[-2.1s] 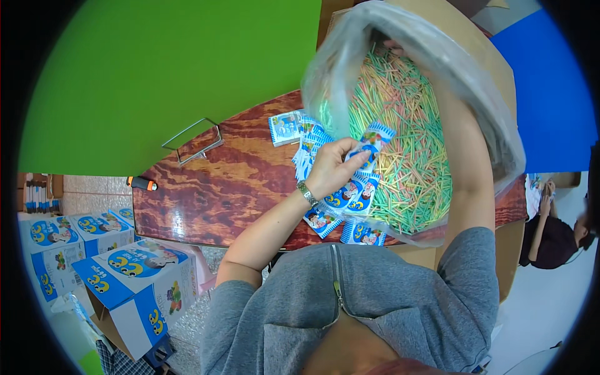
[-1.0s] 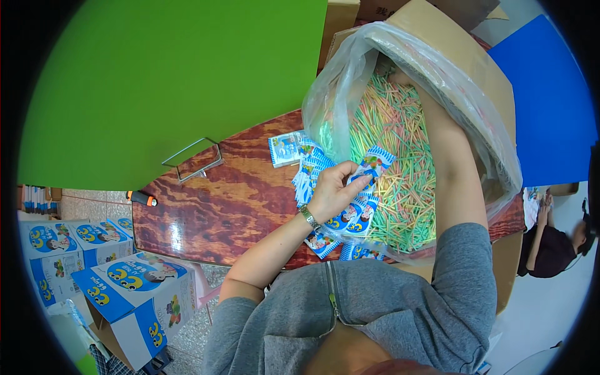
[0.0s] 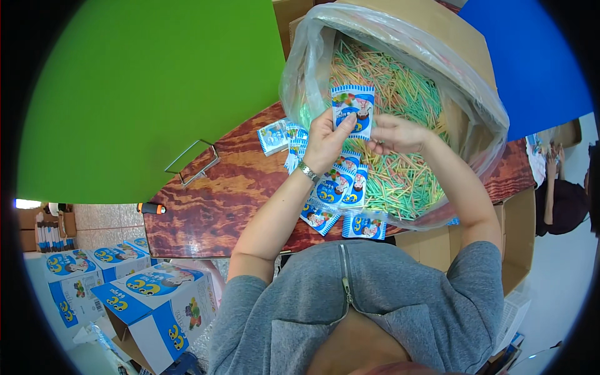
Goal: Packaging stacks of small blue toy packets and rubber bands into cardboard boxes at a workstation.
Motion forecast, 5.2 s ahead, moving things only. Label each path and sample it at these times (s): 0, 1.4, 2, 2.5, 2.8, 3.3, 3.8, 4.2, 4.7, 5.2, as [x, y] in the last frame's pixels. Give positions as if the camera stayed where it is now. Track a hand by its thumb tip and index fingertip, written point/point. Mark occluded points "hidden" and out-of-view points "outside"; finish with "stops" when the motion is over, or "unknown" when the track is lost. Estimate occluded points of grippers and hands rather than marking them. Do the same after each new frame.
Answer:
blue printed packet: [352, 112] [349, 108] [345, 116] [342, 118] [342, 122] [316, 116] [301, 174] [317, 173] hidden hidden
stack of blue packets: [328, 178] [328, 178] [328, 178] [328, 178] [328, 178] [328, 178] [328, 178] [328, 178] [307, 166] [297, 178]
bunch of pastel sticks: hidden hidden [378, 100] [363, 112] [365, 111] hidden hidden hidden hidden hidden
left hand: [353, 116]/[357, 110] [349, 107]/[351, 103] [344, 124]/[334, 125] [339, 125]/[334, 121] [339, 125]/[334, 123] [328, 129]/[323, 123] [302, 179]/[303, 170] [314, 179]/[298, 159] [317, 176]/[286, 147] [319, 184]/[288, 145]
right hand: [367, 129]/[366, 138] [376, 122]/[371, 125] [385, 111]/[392, 105] [374, 121]/[385, 112] [377, 123]/[383, 110] [327, 128]/[310, 94] [344, 174]/[336, 147] [361, 175]/[345, 160] [302, 131]/[297, 128] [306, 170]/[287, 149]

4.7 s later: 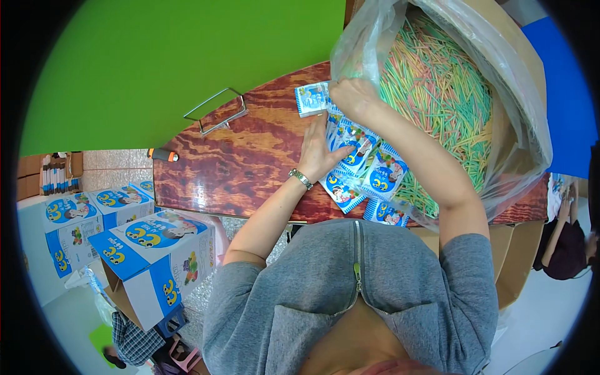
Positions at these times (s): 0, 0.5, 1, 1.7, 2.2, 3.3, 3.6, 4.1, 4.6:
stack of blue packets: [348, 139] [341, 151] [307, 134] [293, 135] [290, 134] [296, 136] [297, 138] [330, 191] [450, 252]
left hand: [350, 149]/[323, 111] [352, 159]/[327, 111] [322, 149]/[303, 120] [312, 151]/[284, 115] [312, 155]/[287, 120] [313, 160]/[284, 120] [314, 158]/[284, 122] [311, 175]/[316, 159] [418, 223]/[446, 199]
right hand: [344, 98]/[339, 94] [344, 142]/[328, 115] [339, 145]/[307, 111] [314, 142]/[300, 88] [319, 136]/[304, 98] [319, 152]/[297, 110] [311, 157]/[292, 108] [329, 190]/[329, 156] [436, 255]/[452, 247]

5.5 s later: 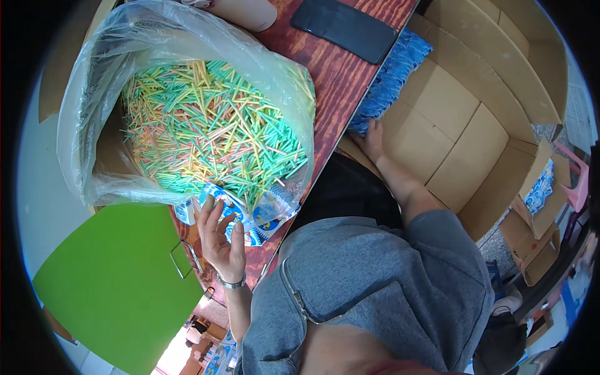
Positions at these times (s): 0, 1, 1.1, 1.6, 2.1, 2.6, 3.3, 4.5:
blue printed packet: [225, 206] [225, 206] [225, 206] [226, 205] [224, 200] [188, 195] [174, 185] [157, 188]
right hand: [355, 134]/[370, 118] [354, 134]/[363, 126] [378, 122]/[378, 120] [235, 195]/[214, 183] [219, 174]/[201, 177] [175, 201]/[175, 189] [163, 194]/[158, 187] [166, 139]/[182, 130]

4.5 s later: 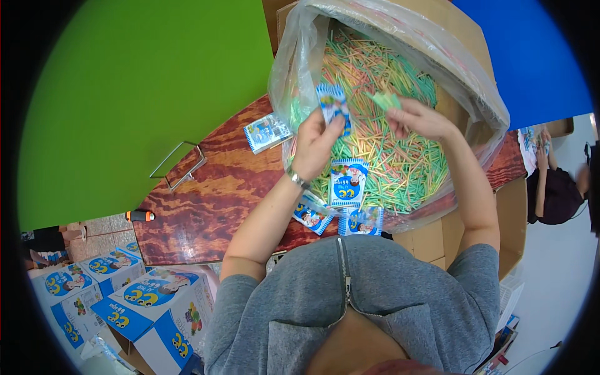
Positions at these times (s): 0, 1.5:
blue printed packet: [334, 109] [340, 128]
bunch of pastel sticks: [385, 101] [356, 117]
left hand: [344, 120]/[344, 112] [340, 137]/[334, 127]
right hand: [388, 110]/[390, 119] [359, 133]/[358, 103]

